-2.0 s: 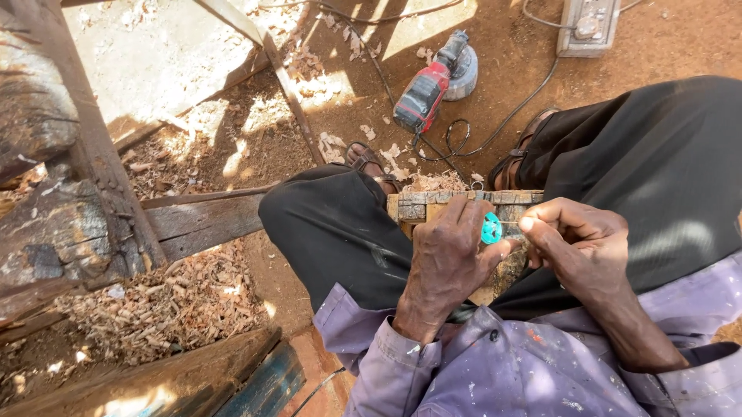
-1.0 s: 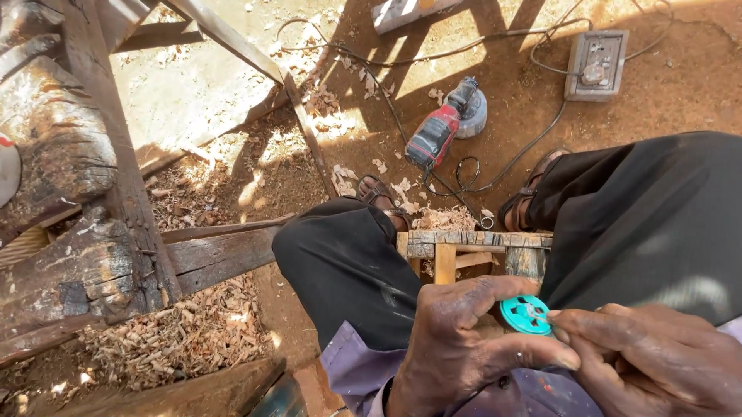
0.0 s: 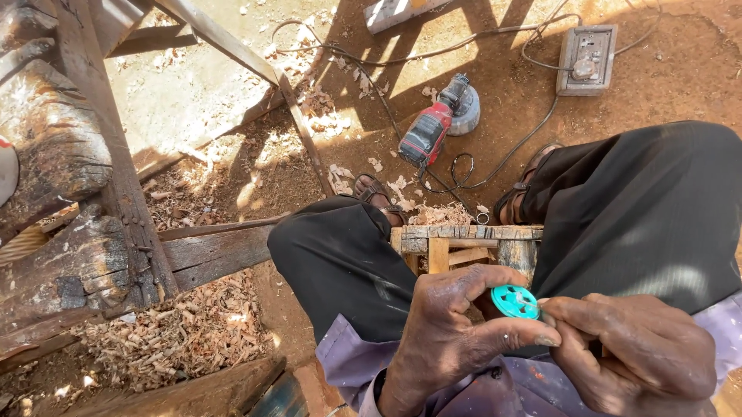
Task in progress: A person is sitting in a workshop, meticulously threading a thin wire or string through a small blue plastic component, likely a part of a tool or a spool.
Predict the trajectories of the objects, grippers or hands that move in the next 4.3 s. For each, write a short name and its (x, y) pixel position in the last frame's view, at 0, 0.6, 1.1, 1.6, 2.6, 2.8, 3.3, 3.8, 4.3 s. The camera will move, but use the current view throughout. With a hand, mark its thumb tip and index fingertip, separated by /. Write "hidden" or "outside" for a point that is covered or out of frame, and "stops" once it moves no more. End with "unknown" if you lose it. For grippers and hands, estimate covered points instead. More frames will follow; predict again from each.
left hand: (548, 340)/(530, 298) (545, 341)/(531, 299) (544, 339)/(534, 288) (533, 331)/(534, 278) (546, 332)/(532, 291) (545, 325)/(531, 289) (544, 323)/(533, 292) (547, 329)/(534, 284) (544, 331)/(533, 287)
right hand: (544, 312)/(551, 310) (554, 302)/(560, 310) (564, 294)/(557, 300) (564, 305)/(554, 318) (546, 301)/(547, 314) (547, 298)/(544, 307) (543, 304)/(542, 309) (551, 303)/(550, 306) (546, 319)/(546, 311)

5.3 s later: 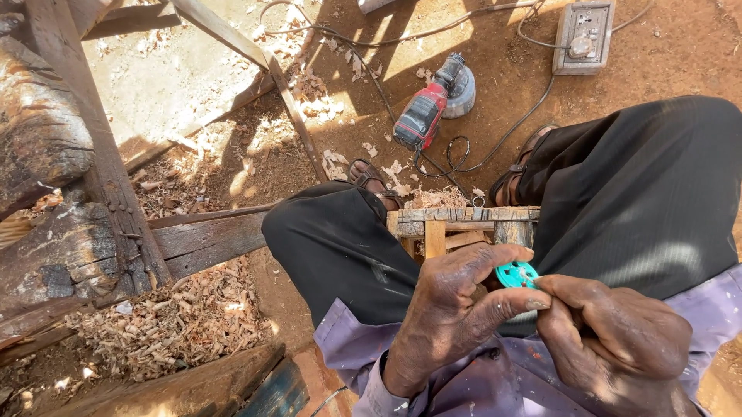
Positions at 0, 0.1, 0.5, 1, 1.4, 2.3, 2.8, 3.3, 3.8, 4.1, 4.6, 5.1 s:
turquoise round plastic nozzle part: (517, 276) (519, 277) (512, 279) (513, 286) (519, 288) (523, 286) (514, 284) (515, 280) (507, 276) (507, 275) (499, 272) (505, 275)
thin metal cleaning needle: hidden hidden (540, 281) (529, 292) (537, 291) (534, 289) (533, 288) (531, 291) (521, 284) (517, 280) (512, 286) hidden
left hand: (540, 302)/(531, 260) (540, 301)/(530, 259) (516, 288)/(528, 264) (505, 290)/(535, 274) (519, 296)/(538, 275) (536, 305)/(541, 276) (530, 309)/(532, 264) (534, 298)/(535, 264) (517, 281)/(528, 266) (500, 285)/(528, 265) (504, 279)/(524, 262) (496, 285)/(528, 261)
right hand: (547, 285)/(543, 286) (548, 285)/(543, 286) (558, 285)/(546, 283) (547, 298)/(540, 293) (554, 294)/(546, 302) (562, 286)/(549, 290) (545, 291)/(542, 288) (548, 294)/(539, 293) (543, 286)/(536, 287) (537, 287)/(528, 287) (536, 292)/(525, 296) (532, 280)/(524, 278)

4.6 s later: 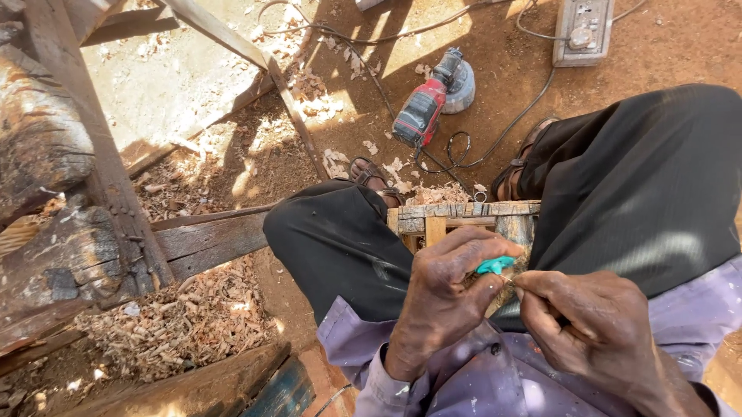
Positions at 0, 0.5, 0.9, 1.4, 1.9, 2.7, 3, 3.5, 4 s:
thin metal cleaning needle: (509, 279) hidden hidden hidden (511, 262) (502, 260) (502, 258) (504, 256) hidden
left hand: (501, 272)/(520, 254) (493, 278)/(525, 254) (493, 275)/(521, 253) (495, 272)/(520, 246) (504, 260)/(517, 239) (493, 256)/(504, 237) (499, 255)/(505, 237) (498, 252)/(504, 236) (493, 250)/(503, 236)
right hand: (533, 285)/(522, 289) (529, 272)/(521, 271) (526, 273)/(520, 273) (528, 269)/(522, 270) (524, 268)/(520, 266) (518, 268)/(513, 265) stops

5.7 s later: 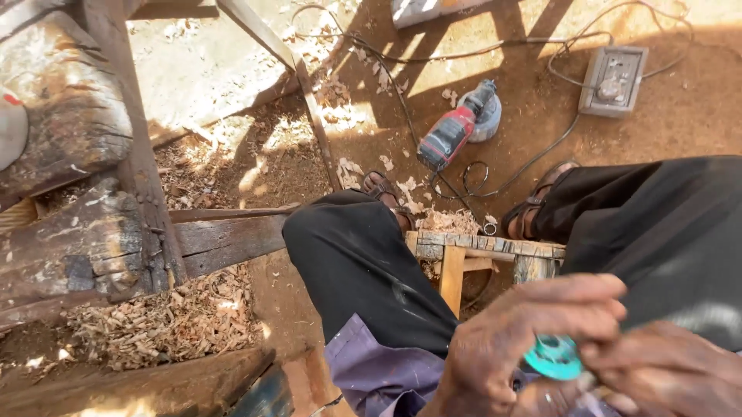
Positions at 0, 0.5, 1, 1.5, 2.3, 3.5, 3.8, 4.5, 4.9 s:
turquoise round plastic nozzle part: (553, 356) (554, 352) (511, 320) (534, 334) (534, 332) (533, 323) (532, 324) (538, 328) (531, 322)
thin metal cleaning needle: hidden (571, 349) (531, 344) (537, 336) (543, 329) (559, 329) (552, 332) (551, 335) (547, 328)
left hand: (554, 351)/(586, 299) (562, 376)/(582, 284) (511, 331)/(525, 275) (552, 370)/(559, 293) (535, 352)/(551, 311) (537, 345)/(551, 302) (537, 346)/(548, 302) (541, 347)/(554, 309) (533, 343)/(548, 304)
right hand: (672, 380)/(657, 347) (588, 350)/(585, 353) (553, 352)/(548, 347) (559, 344)/(552, 334) (562, 337)/(555, 332) (561, 326)/(560, 328) (569, 336)/(559, 334) (565, 341)/(556, 333) (566, 340)/(555, 328)

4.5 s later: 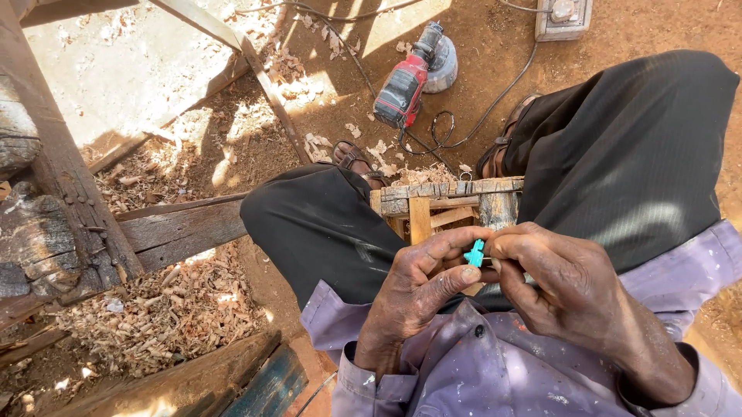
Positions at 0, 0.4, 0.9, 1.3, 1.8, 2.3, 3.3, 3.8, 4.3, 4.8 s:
thin metal cleaning needle: (490, 258) (485, 253) (486, 252) (486, 251) hidden hidden (489, 255) (479, 253) (522, 258) (523, 254)
left hand: (476, 270)/(492, 233) (470, 268)/(487, 230) (472, 273)/(490, 230) (470, 276)/(486, 231) (463, 271)/(455, 193) (461, 268)/(450, 190) (459, 272)/(486, 224) (468, 275)/(485, 229) (490, 277)/(491, 230) (488, 281)/(491, 233)
right hand: (503, 262)/(495, 256) (503, 260)/(493, 251) (491, 255)/(488, 261) (498, 246)/(500, 250) (527, 225)/(516, 229) (501, 246)/(481, 228) (503, 271)/(493, 251) (496, 260)/(487, 253) (505, 263)/(508, 265) (512, 254)/(514, 263)

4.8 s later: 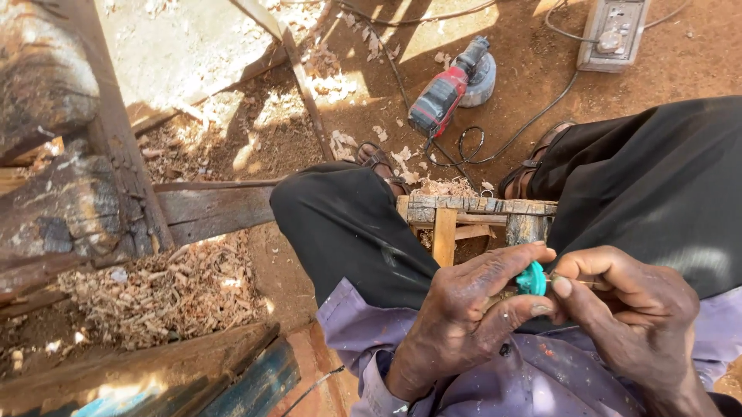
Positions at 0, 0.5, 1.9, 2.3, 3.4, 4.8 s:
turquoise round plastic nozzle part: (531, 279) (526, 273) (501, 261) stops
thin metal cleaning needle: (568, 279) (557, 278) (530, 274) (522, 268) stops
left hand: (539, 302)/(543, 254) (532, 294)/(542, 249) (494, 249)/(515, 246) (497, 246)/(516, 250) (490, 236)/(514, 255) (489, 237)/(515, 256)
right hand: (556, 278)/(556, 288) (558, 273)/(554, 286) (542, 277)/(537, 280) (535, 273)/(533, 267) (524, 271)/(524, 268) (531, 271)/(529, 269)

